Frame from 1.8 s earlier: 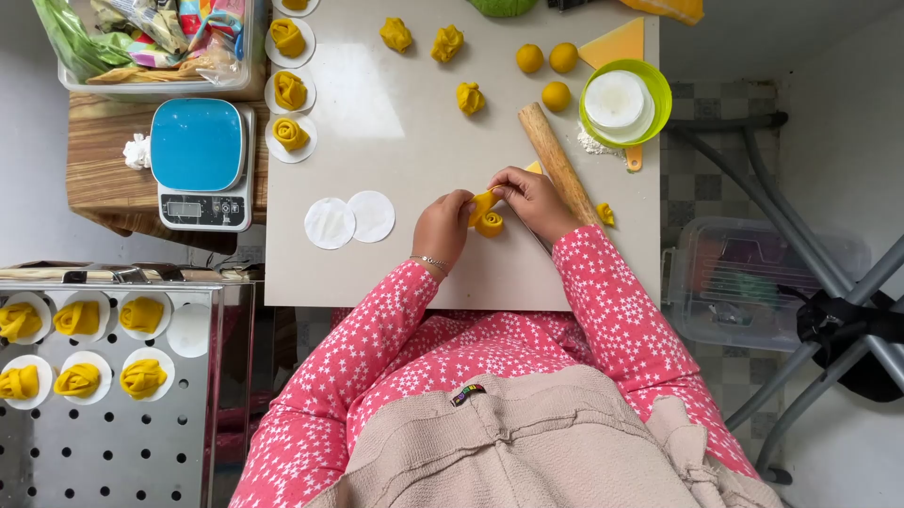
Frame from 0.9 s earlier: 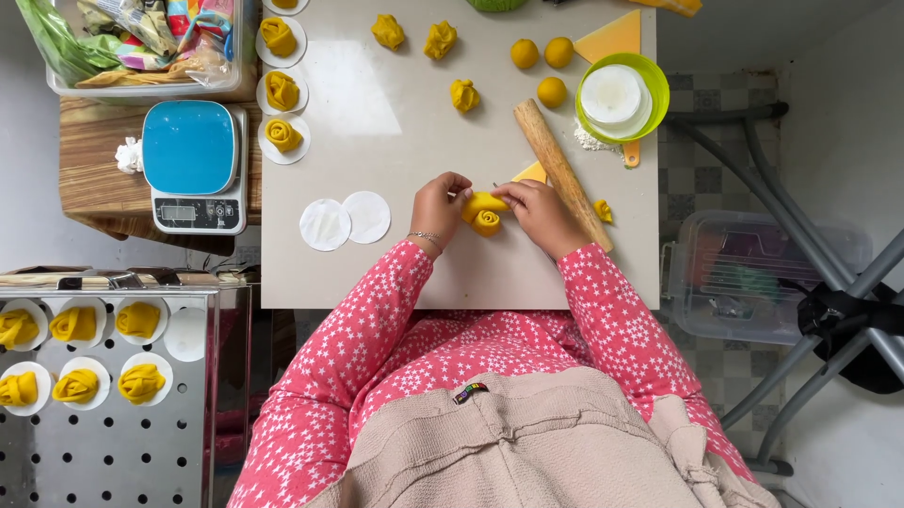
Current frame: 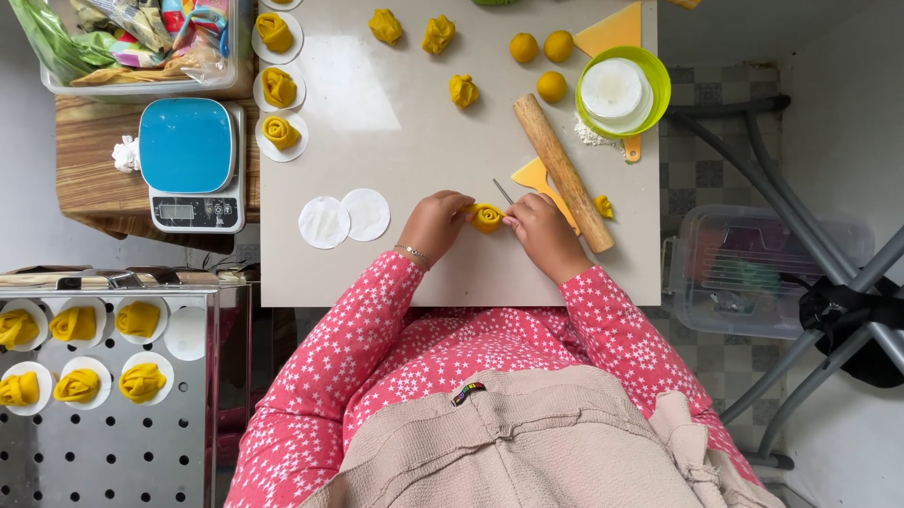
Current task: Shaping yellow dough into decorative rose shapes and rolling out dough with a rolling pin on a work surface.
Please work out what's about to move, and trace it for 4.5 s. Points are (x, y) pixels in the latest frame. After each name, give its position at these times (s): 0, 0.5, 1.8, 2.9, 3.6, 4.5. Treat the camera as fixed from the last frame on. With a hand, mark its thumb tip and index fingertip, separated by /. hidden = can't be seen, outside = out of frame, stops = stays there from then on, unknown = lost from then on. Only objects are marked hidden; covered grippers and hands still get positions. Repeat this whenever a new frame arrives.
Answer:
left hand: (469, 212)/(472, 204) (469, 223)/(466, 213) (478, 247)/(478, 245) (482, 241)/(471, 210) (469, 228)/(468, 220) (477, 231)/(474, 232)
right hand: (505, 218)/(506, 216) (501, 230)/(506, 230) (502, 245)/(497, 239) (502, 224)/(499, 212) (507, 220)/(501, 213) (492, 235)/(498, 234)

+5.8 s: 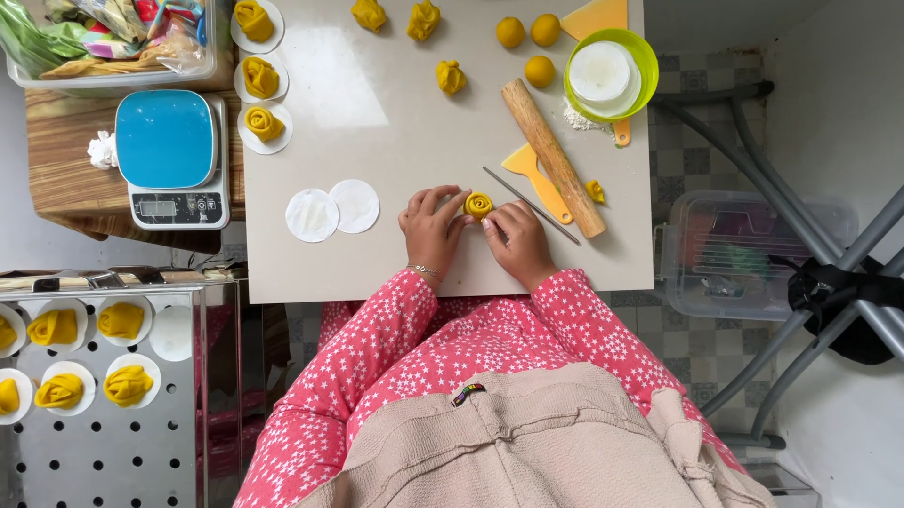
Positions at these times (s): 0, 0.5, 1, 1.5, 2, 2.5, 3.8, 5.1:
right hand: (488, 222)/(487, 223) (481, 220)/(488, 223) (478, 223)/(504, 224) (486, 220)/(492, 197) (498, 212)/(487, 189) (485, 224)/(490, 197) (493, 228)/(487, 211) (495, 213)/(488, 193)

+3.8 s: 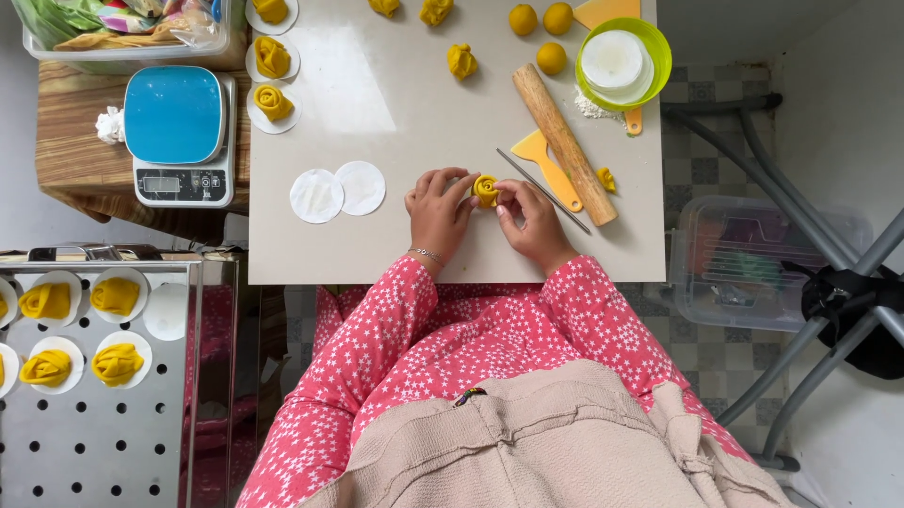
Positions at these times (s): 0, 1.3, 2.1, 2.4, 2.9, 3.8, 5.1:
right hand: (502, 206)/(496, 187) (504, 191)/(497, 170) (512, 188)/(505, 175) (507, 192)/(506, 186) (492, 205)/(499, 205) stops

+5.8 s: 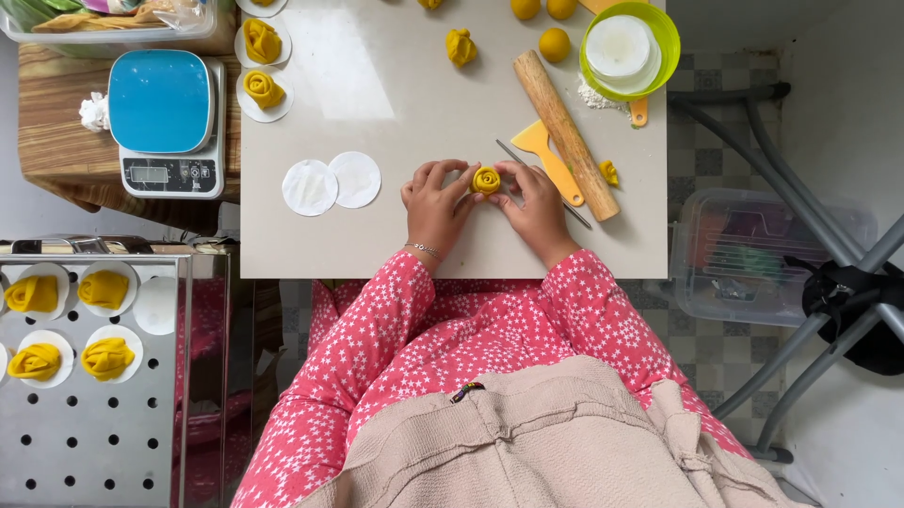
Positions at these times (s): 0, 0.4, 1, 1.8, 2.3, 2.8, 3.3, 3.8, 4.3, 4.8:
left hand: (481, 194)/(478, 168) (480, 193)/(477, 168) (487, 194)/(467, 202) (487, 194)/(471, 201) (478, 192)/(473, 197) (484, 194)/(474, 165) stops

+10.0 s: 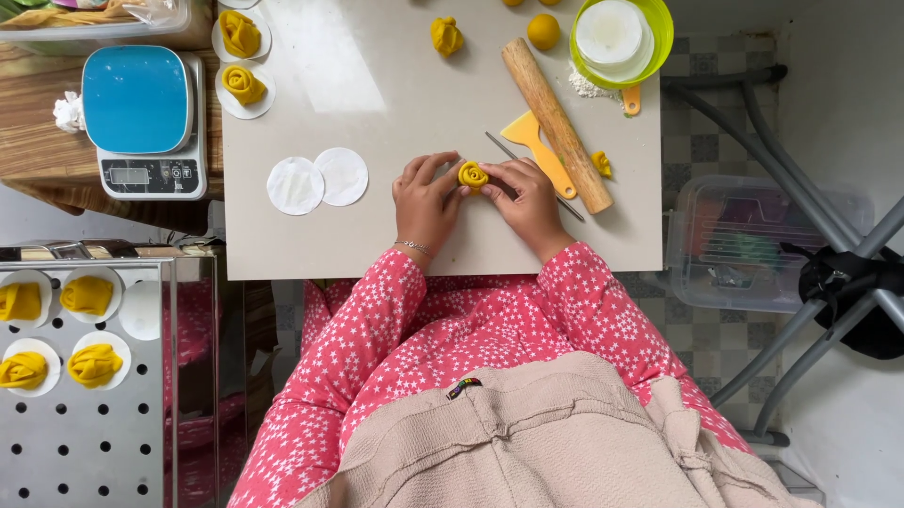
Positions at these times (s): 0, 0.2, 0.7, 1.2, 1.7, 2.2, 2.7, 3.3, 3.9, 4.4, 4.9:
yellow dough rose: (472, 175) (473, 175) (473, 176) (474, 177) (473, 175) (475, 176) (477, 176) (457, 168) (424, 55) (425, 55) (428, 62)
thin metal stick: (535, 176) (535, 176) (535, 176) (535, 176) (535, 176) (533, 174) (536, 178) (532, 174) (504, 44) (514, 66) (501, 73)
left hand: (468, 188)/(464, 164) (472, 190)/(465, 163) (466, 185)/(465, 164) (459, 181)/(465, 158) (466, 185)/(467, 160) (473, 191)/(465, 163) (483, 191)/(470, 164) (471, 179)/(450, 149) (447, 65)/(422, 31) (446, 73)/(432, 31) (447, 77)/(439, 39)
right hand: (481, 185)/(480, 166) (481, 186)/(481, 167) (481, 185)/(480, 166) (479, 189)/(483, 162) (476, 189)/(474, 167) (514, 161)/(518, 156) (512, 157)/(518, 164) (511, 162)/(510, 156) (503, 23)/(534, 12) (482, 43)/(471, 40) (464, 50)/(456, 50)

